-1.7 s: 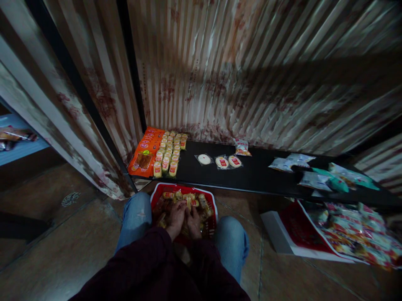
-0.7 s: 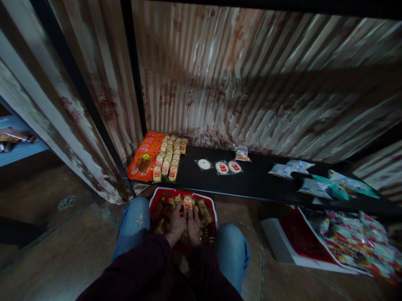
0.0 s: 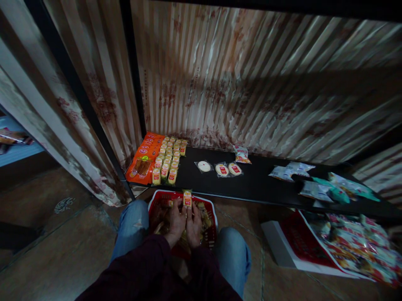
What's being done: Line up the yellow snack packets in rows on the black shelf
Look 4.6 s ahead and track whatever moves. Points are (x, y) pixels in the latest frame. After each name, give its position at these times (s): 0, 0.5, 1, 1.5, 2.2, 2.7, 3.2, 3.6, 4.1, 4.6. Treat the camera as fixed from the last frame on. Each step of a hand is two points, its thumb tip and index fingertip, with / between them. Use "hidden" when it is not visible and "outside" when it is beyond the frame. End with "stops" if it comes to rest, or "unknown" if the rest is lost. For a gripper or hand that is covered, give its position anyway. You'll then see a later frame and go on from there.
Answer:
yellow snack packet with red label: (187, 199) (188, 190) (189, 181) (188, 174) (188, 166) (188, 161) (187, 158) (186, 155) (185, 153) (184, 153)
left hand: (185, 207)/(184, 201) (183, 197)/(186, 194) (184, 190)/(188, 185) (186, 182)/(187, 177) (187, 173)/(187, 169) (188, 168)/(188, 166) (189, 169)/(190, 163) (190, 167)/(190, 159) (193, 164)/(192, 158) (190, 165)/(192, 158)
right hand: (190, 208)/(189, 203) (190, 198)/(189, 193) (190, 190)/(191, 185) (190, 182)/(193, 177) (189, 173)/(192, 169) (188, 170)/(190, 165) (188, 165)/(190, 161) (188, 163)/(189, 160) (187, 161)/(186, 156) (187, 163)/(185, 159)

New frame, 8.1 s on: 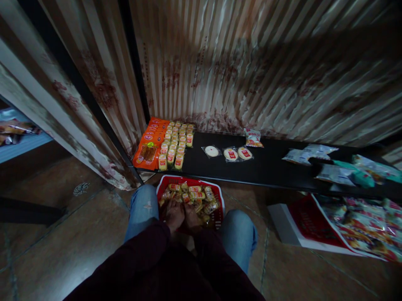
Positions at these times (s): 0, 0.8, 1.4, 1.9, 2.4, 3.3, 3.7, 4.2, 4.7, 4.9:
yellow snack packet with red label: hidden hidden (188, 202) (191, 199) (191, 197) (193, 192) (194, 190) (193, 187) stops
left hand: (181, 208)/(184, 208) (188, 214)/(191, 205) (186, 198)/(187, 201) (190, 204)/(191, 201) (189, 200)/(189, 195) (190, 197)/(191, 190) (190, 196)/(191, 190) (190, 193)/(191, 191) (191, 191)/(193, 190) (191, 190)/(193, 189)
right hand: (184, 211)/(178, 208) (195, 209)/(192, 203) (189, 208)/(188, 201) (194, 202)/(190, 200) (194, 201)/(191, 197) (196, 196)/(194, 191) unknown

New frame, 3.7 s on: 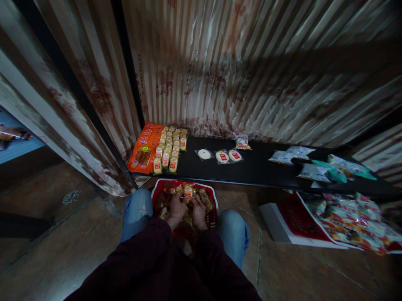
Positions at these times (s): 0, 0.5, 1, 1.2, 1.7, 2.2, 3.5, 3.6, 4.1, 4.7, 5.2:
yellow snack packet with red label: (188, 192) (187, 189) (187, 188) (188, 187) (188, 184) (189, 186) (191, 186) (191, 186) (190, 186) (191, 180) (191, 172)
left hand: (184, 198)/(185, 192) (184, 195)/(185, 192) (186, 193)/(187, 192) (186, 192)/(187, 191) (186, 189)/(186, 189) (184, 192)/(185, 189) (188, 191)/(189, 188) (189, 190)/(189, 188) (191, 189)/(190, 186) (191, 185)/(191, 184) (190, 176)/(187, 176)

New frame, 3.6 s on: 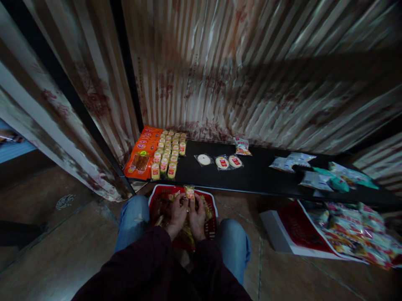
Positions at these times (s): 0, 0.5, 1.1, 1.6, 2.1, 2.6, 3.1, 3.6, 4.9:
yellow snack packet with red label: (190, 194) (189, 193) (189, 188) (189, 179) (190, 174) (190, 169) (188, 166) (187, 162) (184, 153)
left hand: (187, 198)/(188, 196) (190, 197)/(189, 194) (189, 192)/(189, 191) (188, 183)/(186, 183) (186, 180)/(187, 178) (188, 176)/(188, 171) (188, 172)/(187, 167) (187, 170)/(186, 165) (186, 162)/(186, 157)
right hand: (193, 199)/(193, 194) (197, 197)/(195, 190) (192, 192)/(190, 189) (193, 186)/(194, 182) (191, 180)/(192, 179) (191, 174)/(192, 172) (190, 171)/(191, 169) (188, 168)/(189, 164) (186, 156)/(184, 152)

